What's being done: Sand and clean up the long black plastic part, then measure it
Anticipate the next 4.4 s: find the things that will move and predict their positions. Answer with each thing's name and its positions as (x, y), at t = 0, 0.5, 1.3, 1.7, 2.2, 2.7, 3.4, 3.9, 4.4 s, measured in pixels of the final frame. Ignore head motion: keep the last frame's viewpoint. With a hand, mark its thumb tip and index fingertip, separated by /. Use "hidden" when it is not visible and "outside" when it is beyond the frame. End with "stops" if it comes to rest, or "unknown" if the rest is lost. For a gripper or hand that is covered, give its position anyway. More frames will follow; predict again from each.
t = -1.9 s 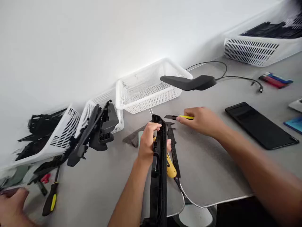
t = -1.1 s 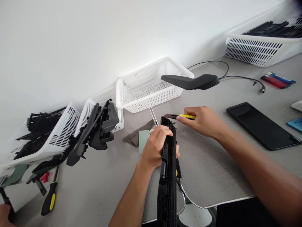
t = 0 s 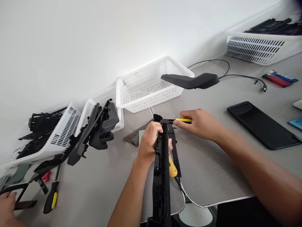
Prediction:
long black plastic part: (161, 168) (140, 164) (160, 155) (159, 154) (158, 155) stops
yellow utility knife: (185, 120) (192, 122) (200, 144) stops
black caliper: (175, 150) (175, 150) (177, 152) (170, 141) (170, 138) (172, 129) (173, 126) (160, 145) (164, 156)
left hand: (170, 139)/(163, 135) (161, 132)/(155, 127) (152, 130)/(154, 123) (150, 127)/(150, 122) (154, 128)/(150, 122) (154, 128)/(152, 121) (152, 127)/(149, 121) (149, 127)/(146, 120) (148, 128)/(146, 120)
right hand: (174, 121)/(190, 124) (181, 117)/(190, 123) (172, 137)/(176, 138) (177, 137)/(176, 138) (173, 134)/(173, 136) (174, 129)/(175, 128) (173, 126)/(174, 126) (164, 143)/(162, 142) (159, 161)/(172, 164)

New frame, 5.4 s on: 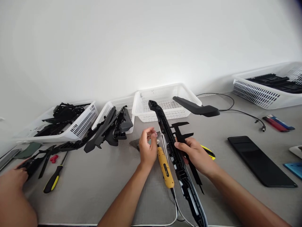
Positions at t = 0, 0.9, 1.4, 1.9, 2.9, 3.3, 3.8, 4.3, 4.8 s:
long black plastic part: (175, 151) (167, 149) (167, 147) (176, 138) (169, 135) (167, 130) (161, 131) stops
black caliper: (187, 154) (181, 148) (172, 135) hidden hidden hidden (175, 140) (177, 141) (173, 138)
white and green sanding pad: hidden hidden hidden (150, 155) (162, 143) (167, 145) (160, 145) stops
left hand: (154, 133)/(154, 129) (162, 134)/(163, 140) (160, 133)/(162, 139) (151, 139)/(153, 139) (161, 133)/(158, 132) (165, 135)/(161, 133) (161, 134)/(163, 136) stops
right hand: (171, 143)/(182, 153) (175, 142)/(175, 131) (170, 142)/(169, 145) (174, 134)/(174, 141) (168, 141)/(163, 137) (168, 142)/(161, 137) (177, 143)/(178, 145) (182, 145)/(180, 148) (173, 141)/(173, 139)

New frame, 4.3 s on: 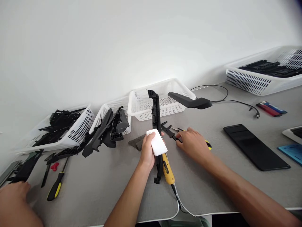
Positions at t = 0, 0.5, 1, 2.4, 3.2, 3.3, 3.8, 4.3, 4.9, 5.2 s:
long black plastic part: (157, 129) (157, 128) (158, 128) (159, 135) (157, 133) stops
black caliper: (175, 137) (170, 134) (173, 139) (165, 136) stops
white and green sanding pad: (157, 143) (157, 142) (157, 142) (168, 125) (170, 152) (169, 152) (169, 146) (166, 150) (169, 160) (169, 160)
left hand: (156, 132)/(158, 133) (156, 131)/(159, 132) (156, 131)/(159, 133) (153, 130)/(158, 125) (156, 130)/(157, 124) (156, 130)/(156, 124) (159, 134)/(157, 125) stops
right hand: (180, 140)/(178, 143) (171, 137)/(171, 135) (173, 140)/(173, 140) (175, 132)/(176, 131) (168, 155)/(172, 153) (168, 154)/(172, 152) (166, 148)/(171, 147) (167, 148)/(168, 144) (168, 157)/(165, 147) (166, 156)/(165, 148)

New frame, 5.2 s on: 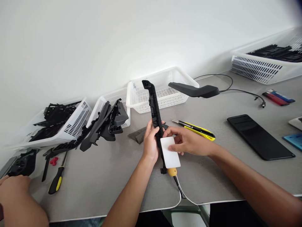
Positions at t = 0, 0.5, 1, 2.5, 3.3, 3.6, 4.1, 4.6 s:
long black plastic part: (157, 125) (158, 125) (158, 125) (156, 124) (154, 107) (156, 104) (158, 106) (173, 103)
white and green sanding pad: (170, 152) (173, 158) (171, 155) (169, 132) (171, 121) (171, 120) (172, 121) (167, 125)
left hand: (160, 127)/(158, 119) (161, 126)/(157, 118) (161, 126)/(158, 119) (154, 124)/(160, 121) (162, 123)/(165, 123) (171, 127)/(170, 125) (166, 127)/(163, 118) (167, 124)/(165, 125)
right hand: (168, 149)/(167, 140) (166, 151)/(167, 144) (166, 149)/(166, 143) (170, 127)/(176, 124) (174, 120)/(178, 117) (174, 121)/(179, 117) (177, 122)/(176, 119) (173, 123)/(173, 118)

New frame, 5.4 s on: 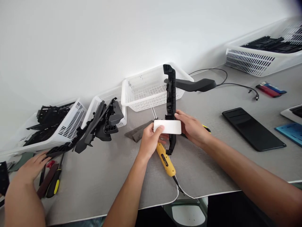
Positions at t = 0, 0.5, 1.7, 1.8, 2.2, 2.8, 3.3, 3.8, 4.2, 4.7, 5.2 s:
long black plastic part: (171, 108) (168, 112) (160, 106) (160, 104) (162, 106) (159, 113) (156, 113) (156, 113) (153, 113) stops
white and green sanding pad: (168, 127) (170, 129) (160, 123) (159, 123) (163, 125) (169, 136) (164, 131) (166, 133) (163, 137) (168, 151) (170, 145)
left hand: (165, 125)/(163, 127) (167, 127)/(164, 134) (156, 122)/(157, 129) (156, 121)/(157, 129) (161, 125)/(163, 134) (163, 136)/(165, 142) (162, 132)/(165, 139) (162, 133)/(164, 144) (160, 136)/(161, 149) (167, 154)/(167, 165) (171, 151)/(167, 165)
right hand: (172, 114)/(173, 117) (171, 114)/(169, 122) (167, 139)/(159, 125) (167, 143)/(159, 128) (173, 148)/(170, 136) (176, 154)/(171, 144) (177, 153)/(171, 143) (177, 151)/(172, 144) (179, 149)/(171, 139) (178, 149)/(169, 139) (180, 148)/(172, 143)

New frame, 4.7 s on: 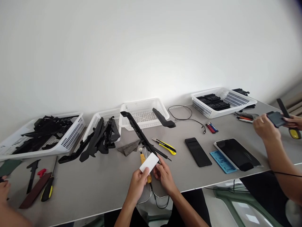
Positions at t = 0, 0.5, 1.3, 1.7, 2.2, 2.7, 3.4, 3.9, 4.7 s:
long black plastic part: (142, 136) (142, 135) (139, 138) (138, 141) (136, 142) (134, 149) (141, 147) (142, 145) (143, 143)
white and green sanding pad: (149, 164) (151, 160) (150, 161) (151, 159) (156, 161) (156, 163) (154, 167) (153, 158) (152, 162)
left hand: (148, 166)/(148, 175) (151, 164)/(148, 175) (149, 163)/(148, 173) (151, 161)/(149, 171) (149, 164)/(150, 166) (143, 163)/(144, 168) (142, 166)/(147, 166) (145, 166)/(147, 160) (145, 165)/(149, 161)
right hand: (155, 163)/(152, 156) (157, 162)/(153, 159) (157, 162)/(156, 159) (158, 161)/(156, 158) (156, 160)/(155, 165) (156, 161)/(155, 165) (155, 163)/(154, 169) (153, 157)/(154, 163) (152, 159)/(155, 167)

